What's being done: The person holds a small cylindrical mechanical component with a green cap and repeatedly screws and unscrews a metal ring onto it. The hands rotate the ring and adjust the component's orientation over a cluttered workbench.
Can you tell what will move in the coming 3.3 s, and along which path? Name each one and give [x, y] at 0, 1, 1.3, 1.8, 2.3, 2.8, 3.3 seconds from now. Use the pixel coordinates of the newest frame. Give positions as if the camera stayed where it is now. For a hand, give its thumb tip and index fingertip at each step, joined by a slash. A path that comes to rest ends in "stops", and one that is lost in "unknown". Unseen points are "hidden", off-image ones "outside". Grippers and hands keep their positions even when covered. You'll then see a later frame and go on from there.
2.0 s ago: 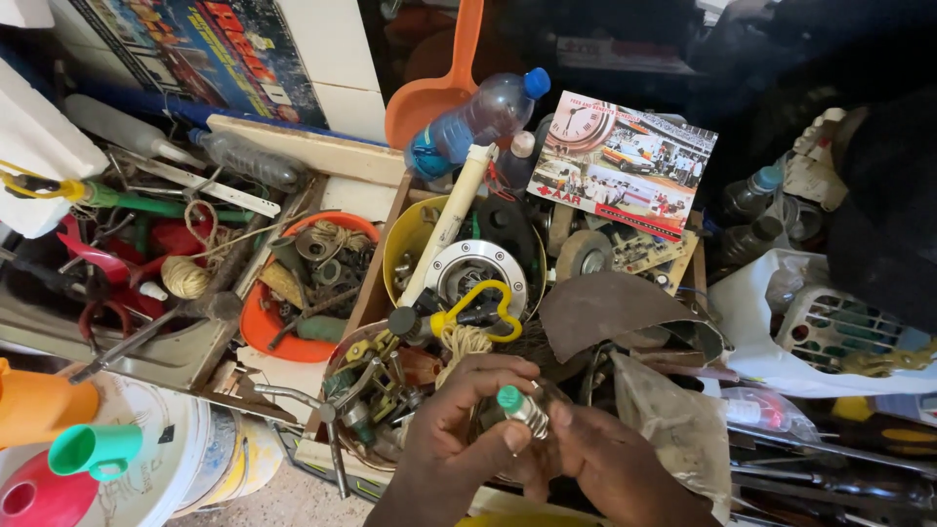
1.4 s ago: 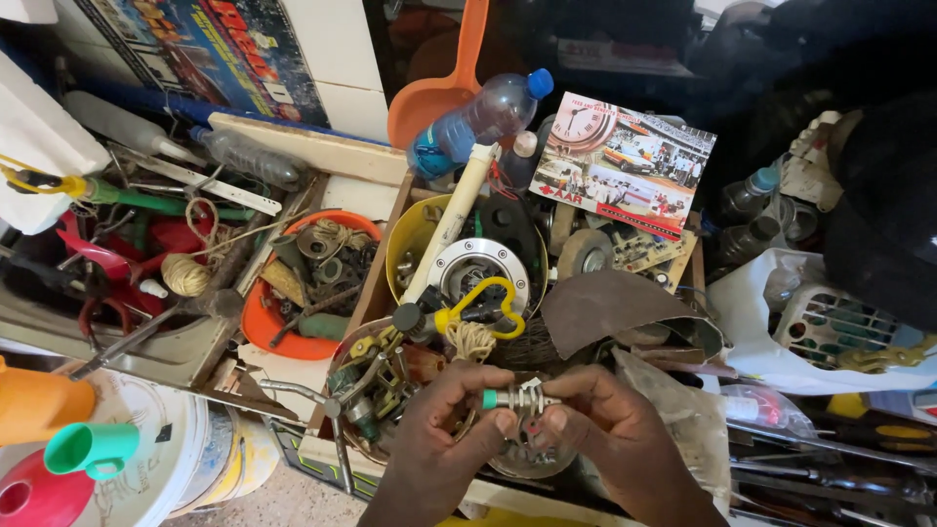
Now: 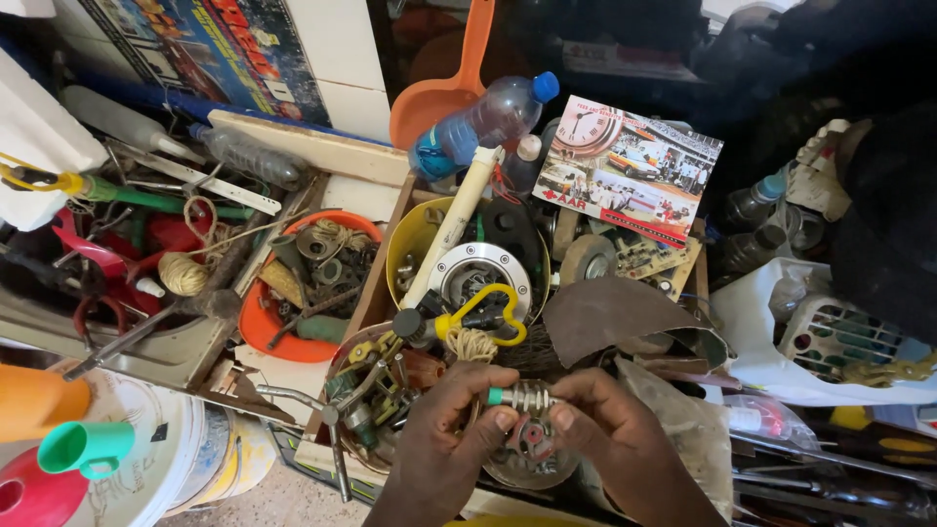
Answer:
right hand: [560, 415]/[550, 404] [561, 389]/[558, 439] [562, 399]/[552, 442] [552, 431]/[548, 420] [553, 426]/[540, 426] [556, 423]/[543, 422] [561, 414]/[546, 430]

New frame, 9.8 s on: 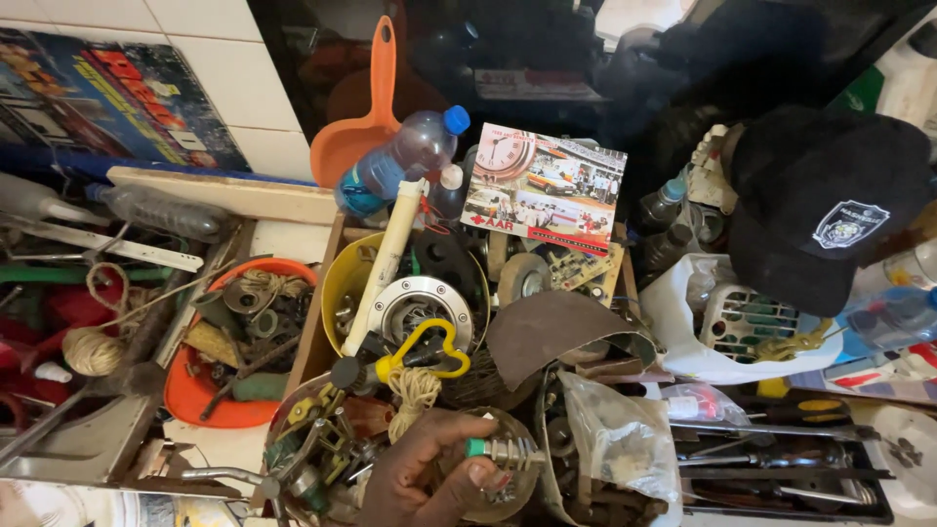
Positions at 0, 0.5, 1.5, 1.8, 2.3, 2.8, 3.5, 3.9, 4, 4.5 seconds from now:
left hand: [483, 445]/[495, 421] [471, 441]/[484, 416] [493, 481]/[497, 432] [492, 463]/[498, 430] [491, 457]/[499, 418] [485, 454]/[493, 418] stops

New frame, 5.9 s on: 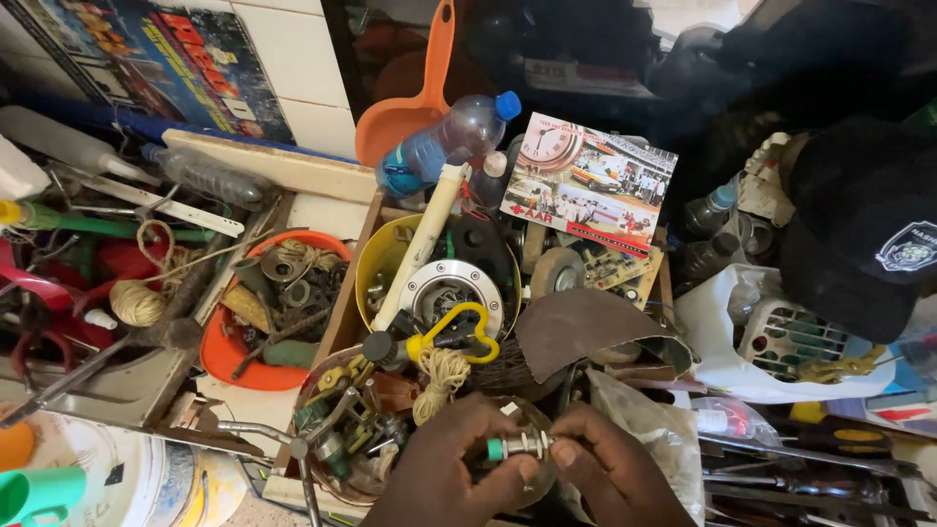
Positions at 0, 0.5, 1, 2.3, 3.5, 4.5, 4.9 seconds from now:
threaded metal cylinder with green cap and rings: [520, 446] [523, 439] [517, 437] [518, 443] [532, 426] [538, 422] [537, 420]
left hand: [536, 447]/[518, 453] [537, 448]/[525, 431] [523, 422]/[518, 403] [546, 465]/[531, 411] [543, 454]/[536, 412] [511, 428]/[532, 413] [513, 429]/[528, 415]
right hand: [559, 437]/[548, 450] [561, 430]/[550, 444] [553, 437]/[543, 438] [560, 441]/[544, 435] [574, 426]/[557, 420] [580, 422]/[564, 416] [580, 418]/[563, 414]

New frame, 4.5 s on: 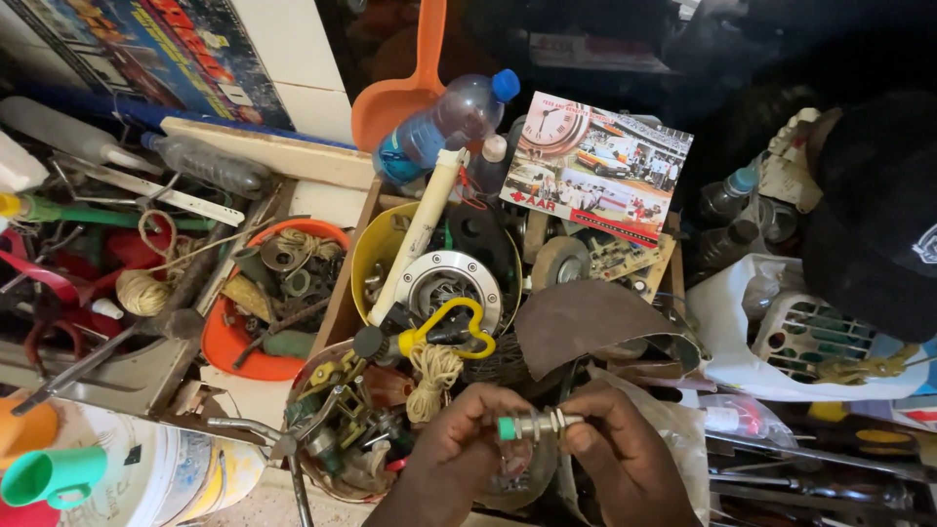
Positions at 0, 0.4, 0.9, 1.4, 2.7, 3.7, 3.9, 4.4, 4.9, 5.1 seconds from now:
threaded metal cylinder with green cap and rings: [533, 425] [532, 422] [534, 412] [531, 421] [532, 416] [509, 414] [520, 434] [517, 418] [520, 408] [521, 408]
left hand: [503, 432]/[527, 415] [507, 431]/[522, 417] [510, 409]/[521, 388] [529, 433]/[534, 407] [505, 403]/[511, 395] [507, 414]/[507, 385] [488, 390]/[483, 375] [517, 425]/[503, 409] [521, 424]/[492, 431] [520, 420]/[497, 382]
right hand: [577, 426]/[562, 417] [576, 423]/[560, 416] [578, 412]/[565, 407] [571, 413]/[562, 413] [565, 412]/[555, 412] [551, 418]/[543, 410] [546, 428]/[536, 418] [560, 411]/[551, 404] stops

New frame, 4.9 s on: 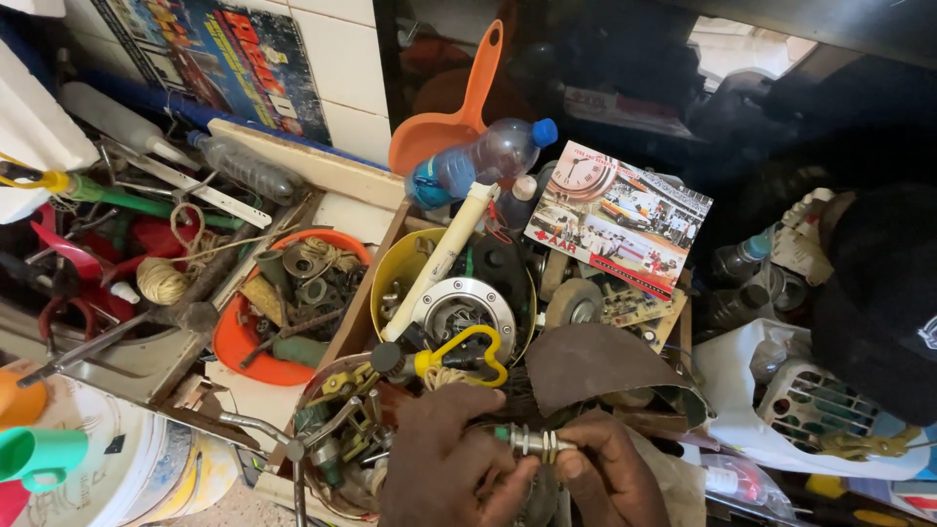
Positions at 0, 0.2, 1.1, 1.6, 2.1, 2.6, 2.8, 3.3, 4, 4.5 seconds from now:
threaded metal cylinder with green cap and rings: [529, 441] [529, 440] [525, 454] [535, 451] [529, 448] [526, 447] [524, 449] [517, 458] stops
left hand: [532, 455]/[503, 460] [531, 452]/[512, 411] [505, 473]/[477, 416] [515, 440]/[510, 431] [533, 457]/[538, 425] [534, 442]/[541, 427] [535, 448]/[543, 422] [530, 468]/[534, 432] [529, 460]/[532, 441] [538, 463]/[532, 444]
right hand: [568, 449]/[559, 442] [569, 447]/[557, 439] [567, 458]/[556, 439] [571, 456]/[563, 442] [574, 452]/[562, 438] [568, 452]/[557, 442] [567, 456]/[556, 442] [549, 471]/[543, 438] [549, 470]/[542, 439] [542, 480]/[539, 437]

